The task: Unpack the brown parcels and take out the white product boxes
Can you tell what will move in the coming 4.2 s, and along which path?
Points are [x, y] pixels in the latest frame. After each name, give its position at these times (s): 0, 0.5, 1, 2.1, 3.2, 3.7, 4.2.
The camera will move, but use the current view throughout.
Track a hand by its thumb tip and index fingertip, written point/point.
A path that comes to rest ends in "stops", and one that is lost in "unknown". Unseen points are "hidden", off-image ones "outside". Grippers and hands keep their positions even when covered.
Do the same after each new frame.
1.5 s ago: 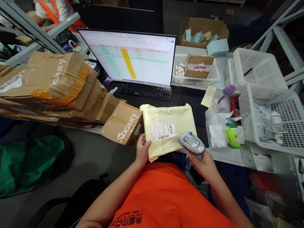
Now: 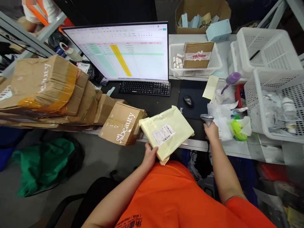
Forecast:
pale yellow mailer bag: [166, 133] [167, 135] [158, 141] [164, 127] [163, 128] [164, 127] [164, 125]
slim black utility knife: hidden [187, 120] [180, 119] [155, 145] [181, 146] [179, 146] [185, 123]
left hand: [157, 146]/[153, 141] [157, 152]/[154, 148] [150, 158]/[150, 150] [142, 142]/[141, 140] [148, 149]/[150, 146] [161, 148]/[158, 134] [163, 147]/[160, 135]
right hand: [204, 124]/[208, 124] [192, 124]/[190, 120] [181, 125]/[181, 121] [162, 149]/[158, 143] [192, 150]/[184, 144] [182, 150]/[178, 148] [193, 124]/[190, 122]

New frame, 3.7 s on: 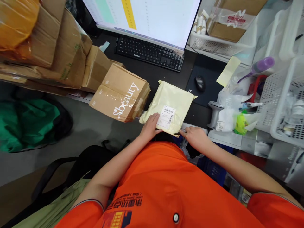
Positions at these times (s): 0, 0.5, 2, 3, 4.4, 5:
pale yellow mailer bag: [169, 108] [169, 106] [170, 104] [177, 97] [198, 115] [194, 126]
slim black utility knife: [182, 131] [195, 109] [198, 111] hidden hidden hidden
dark green product box: hidden hidden hidden [186, 124] [190, 126] [210, 138]
left hand: [162, 129]/[161, 114] [164, 129]/[162, 116] [178, 125]/[178, 119] [180, 118]/[179, 116] [187, 104]/[184, 108] [190, 177]/[178, 156]
right hand: [186, 135]/[180, 132] [204, 111]/[199, 108] [179, 128]/[176, 125] [205, 122]/[210, 116] [180, 150]/[178, 148] [211, 163]/[221, 169]

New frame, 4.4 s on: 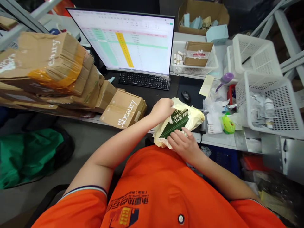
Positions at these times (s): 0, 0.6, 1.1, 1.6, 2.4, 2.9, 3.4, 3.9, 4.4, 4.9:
pale yellow mailer bag: [183, 117] [178, 123] [169, 120] [130, 150] [155, 138] [174, 117] [156, 119] [153, 114] stops
dark green product box: [176, 124] [185, 126] [178, 133] [178, 134] [178, 136] [231, 128] [189, 126] [169, 125] [171, 126] [169, 131]
left hand: [171, 109]/[170, 112] [176, 157]/[167, 144] [171, 164]/[153, 151] unknown
right hand: [170, 142]/[169, 142] [187, 142]/[196, 146] [177, 164]/[192, 159] [241, 140]/[246, 150] [188, 134]/[178, 130] [247, 133]/[243, 129] unknown

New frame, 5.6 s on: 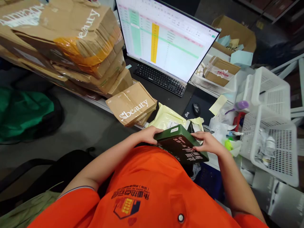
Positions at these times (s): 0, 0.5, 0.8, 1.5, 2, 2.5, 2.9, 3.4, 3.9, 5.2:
dark green product box: [181, 143] [179, 144] [177, 143] [176, 148] [173, 147] [174, 138] [180, 140] [188, 139] [182, 139] [175, 134]
left hand: [155, 143]/[164, 136] [154, 141]/[162, 138] [158, 145]/[159, 142] [153, 146]/[158, 146] [149, 147]/[155, 146] [164, 138]/[163, 139] [170, 139]/[172, 141] [181, 142]/[181, 142] [180, 156]/[185, 151] [177, 155]/[177, 147]
right hand: [193, 147]/[188, 136] [191, 140]/[185, 130] [175, 139]/[176, 124] [180, 144]/[176, 127] [181, 142]/[173, 127] [188, 157]/[182, 147] [190, 154]/[180, 141] [190, 161]/[190, 167] [213, 169]/[211, 172] [187, 145]/[185, 145]

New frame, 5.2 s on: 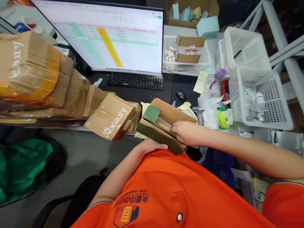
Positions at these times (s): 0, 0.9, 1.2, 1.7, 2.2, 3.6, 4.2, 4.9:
dark green product box: [162, 128] [171, 120] [177, 127] [177, 125] [164, 122] [166, 109] stops
bunch of tan paper envelopes: [164, 125] [186, 115] [206, 124] [229, 102] [224, 99] [155, 131] [155, 129] [158, 125]
left hand: [168, 148]/[169, 139] [151, 132]/[144, 104] [165, 115]/[163, 109] [166, 120]/[167, 114] [155, 117]/[148, 111] [147, 137]/[149, 132] [146, 136]/[147, 131] [151, 133]/[148, 129]
right hand: [176, 135]/[175, 135] [191, 127]/[191, 132] [210, 130]/[209, 134] [267, 113]/[265, 116] [280, 85]/[269, 90] [149, 90]/[147, 89] [149, 89]/[149, 89] [195, 117]/[201, 113]

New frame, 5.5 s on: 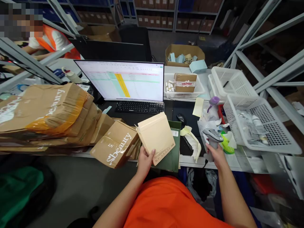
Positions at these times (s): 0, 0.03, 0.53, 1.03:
gray barcode scanner: [212, 138] [212, 140] [200, 142] [194, 142]
bunch of tan paper envelopes: [156, 137] [156, 138] [158, 138] [161, 141]
right hand: [205, 143]/[205, 143] [204, 145]/[204, 145] [198, 147]/[199, 145] [193, 142]/[195, 137]

